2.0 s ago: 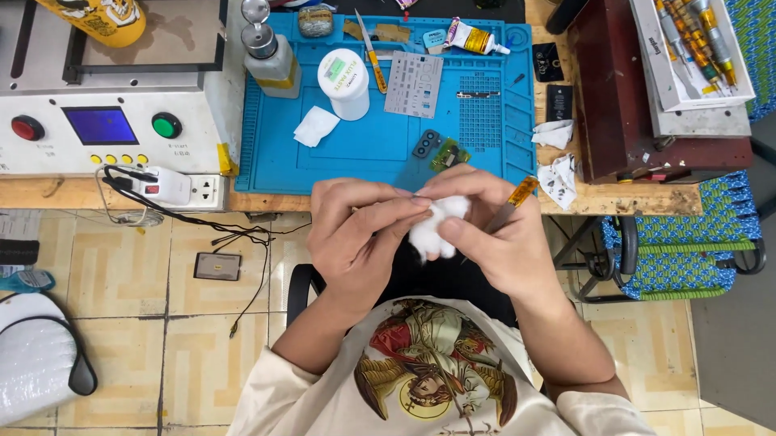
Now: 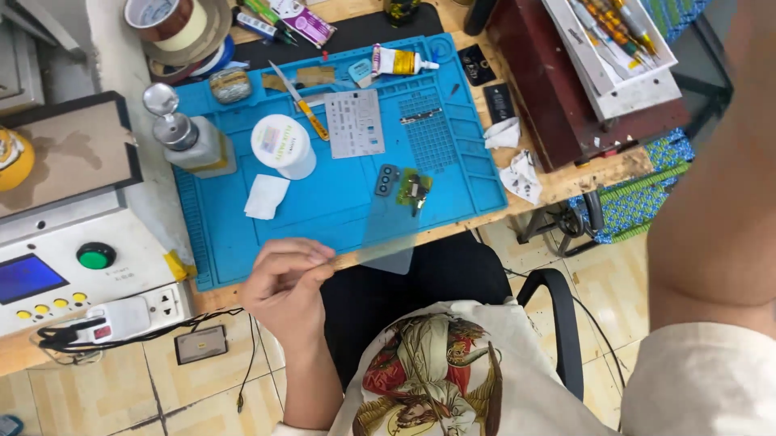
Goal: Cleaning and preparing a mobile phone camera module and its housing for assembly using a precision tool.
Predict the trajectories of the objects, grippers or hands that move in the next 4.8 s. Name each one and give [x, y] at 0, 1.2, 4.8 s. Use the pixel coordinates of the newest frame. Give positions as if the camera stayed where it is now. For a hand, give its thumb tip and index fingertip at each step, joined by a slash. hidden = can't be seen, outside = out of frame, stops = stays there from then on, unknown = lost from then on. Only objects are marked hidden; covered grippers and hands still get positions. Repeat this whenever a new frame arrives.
left hand: [332, 264]/[318, 264] [497, 298]/[482, 280] unknown
right hand: outside [556, 267]/[536, 261] unknown

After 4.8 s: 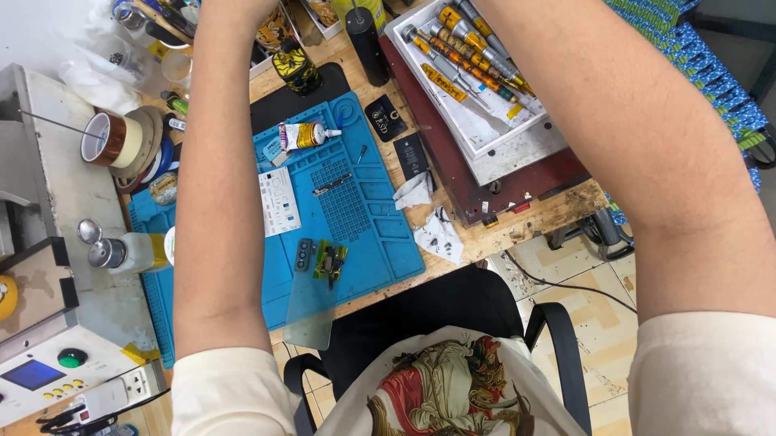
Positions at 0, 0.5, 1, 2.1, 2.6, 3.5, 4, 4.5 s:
metal precision tool with orange taped end: hidden hidden [409, 275] [377, 262] stops

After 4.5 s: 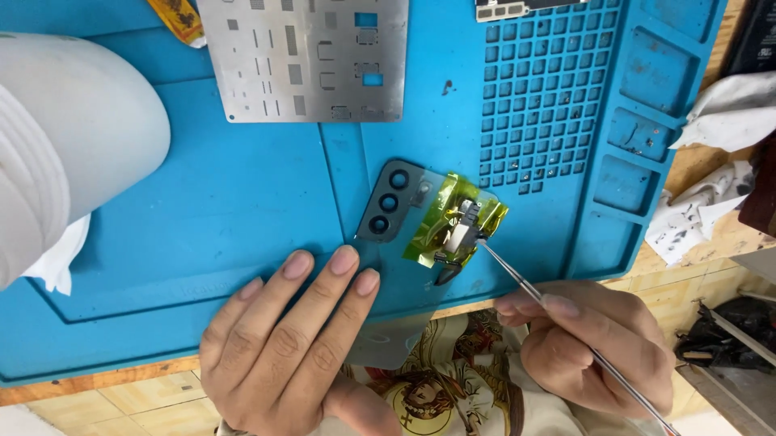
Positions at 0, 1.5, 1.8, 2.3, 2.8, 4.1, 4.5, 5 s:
metal precision tool with orange taped end: [582, 343] [598, 337] [602, 339] [602, 342] [602, 346] [608, 347] [608, 345] [599, 349]
left hand: [392, 420]/[375, 279] [399, 410]/[381, 277] [407, 412]/[381, 278] [398, 413]/[380, 279] [397, 410]/[379, 279] [396, 407]/[378, 278] [401, 416]/[378, 279] [402, 415]/[378, 281]
right hand: [551, 327]/[563, 299] [576, 322]/[573, 288] [572, 326]/[572, 290] [572, 329]/[567, 290] [573, 326]/[573, 297] [571, 328]/[575, 297] stops

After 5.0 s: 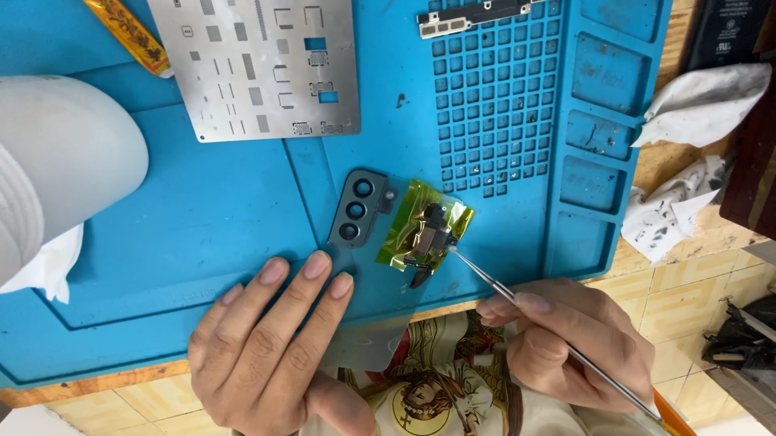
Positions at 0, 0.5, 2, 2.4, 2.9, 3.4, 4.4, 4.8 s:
metal precision tool with orange taped end: [567, 346] [566, 346] [565, 349] [580, 345] [584, 347] [605, 355] hidden hidden
left hand: [359, 412]/[348, 284] [358, 417]/[349, 283] [359, 417]/[349, 286] [363, 420]/[351, 286] [364, 421]/[351, 287] outside/[346, 300] outside outside
right hand: [538, 330]/[531, 297] [536, 331]/[528, 294] [535, 326]/[530, 297] [553, 323]/[540, 292] [556, 330]/[546, 295] [585, 331]/[555, 299] unknown

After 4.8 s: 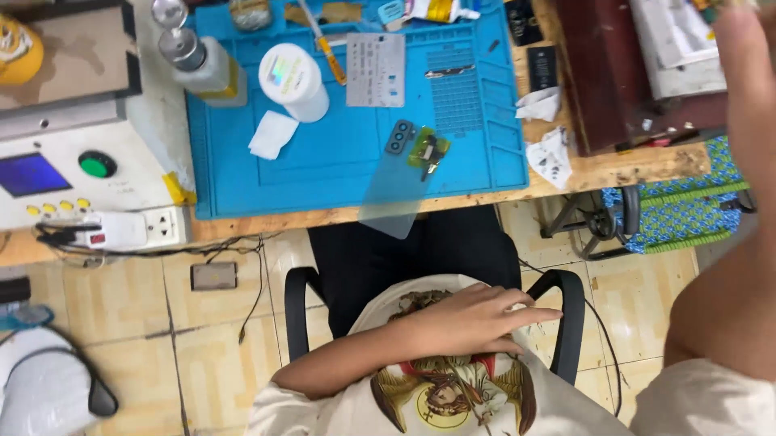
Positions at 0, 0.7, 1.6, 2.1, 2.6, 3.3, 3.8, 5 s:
translucent blue phone back cover with taped module: [400, 179] [400, 179] [406, 167] [408, 207] [422, 186] [420, 182] [421, 185] [419, 159]
strip of yellow tape: [420, 147] [420, 147] [424, 142] [392, 174] [395, 167] [395, 169] [398, 171] [401, 170]
left hand: [523, 350]/[556, 311] [386, 291]/[372, 257] [370, 265]/[377, 239] [359, 167]/[356, 142] [386, 141]/[391, 126] [386, 135]/[386, 135] stops
right hand: [725, 8]/outside [434, 290]/[429, 289] [404, 217]/[395, 219] [448, 237]/[446, 247] [460, 207]/[461, 215] [459, 197]/[460, 209] [458, 195]/[462, 212] [387, 125]/[392, 122]

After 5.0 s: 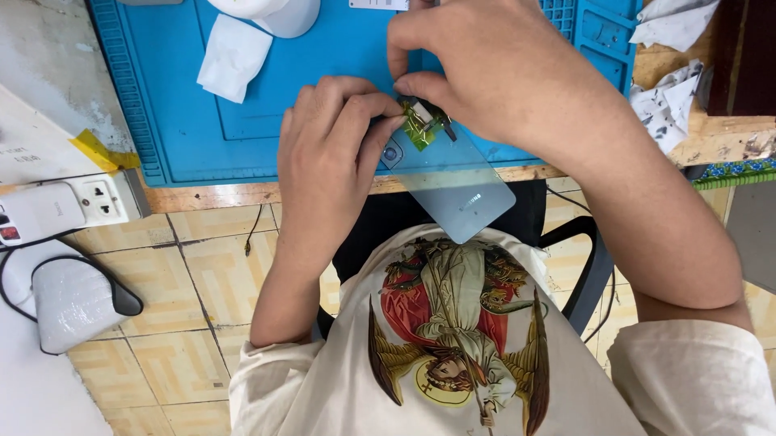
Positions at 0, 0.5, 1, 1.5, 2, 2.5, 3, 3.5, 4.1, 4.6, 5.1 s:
translucent blue phone back cover with taped module: [445, 170] [445, 170] [445, 170] [445, 170] [445, 170] [445, 170] [445, 170] [445, 170] [434, 176] [404, 180] [446, 238]
strip of yellow tape: [415, 130] [419, 132] [420, 130] [412, 130] [415, 134] [417, 141] [417, 161] [352, 191] [249, 174] [230, 228] [204, 301]
left hand: [396, 111]/[392, 108] [397, 114]/[393, 112] [403, 128]/[395, 124] [399, 144]/[395, 142] [400, 145]/[400, 145] [404, 158]/[404, 157] [399, 191]/[398, 188] [344, 184]/[317, 178] [278, 146]/[292, 130] [320, 218]/[331, 190] [264, 252]/[206, 252]
right hand: [398, 77]/[405, 71] [399, 86]/[407, 72] [400, 84]/[408, 70] [398, 83]/[396, 66] [396, 80]/[404, 66] [394, 76]/[400, 63] [396, 77]/[411, 63] [452, 115]/[487, 76] [440, 221]/[463, 129] [431, 208]/[398, 125] [468, 304]/[411, 224]

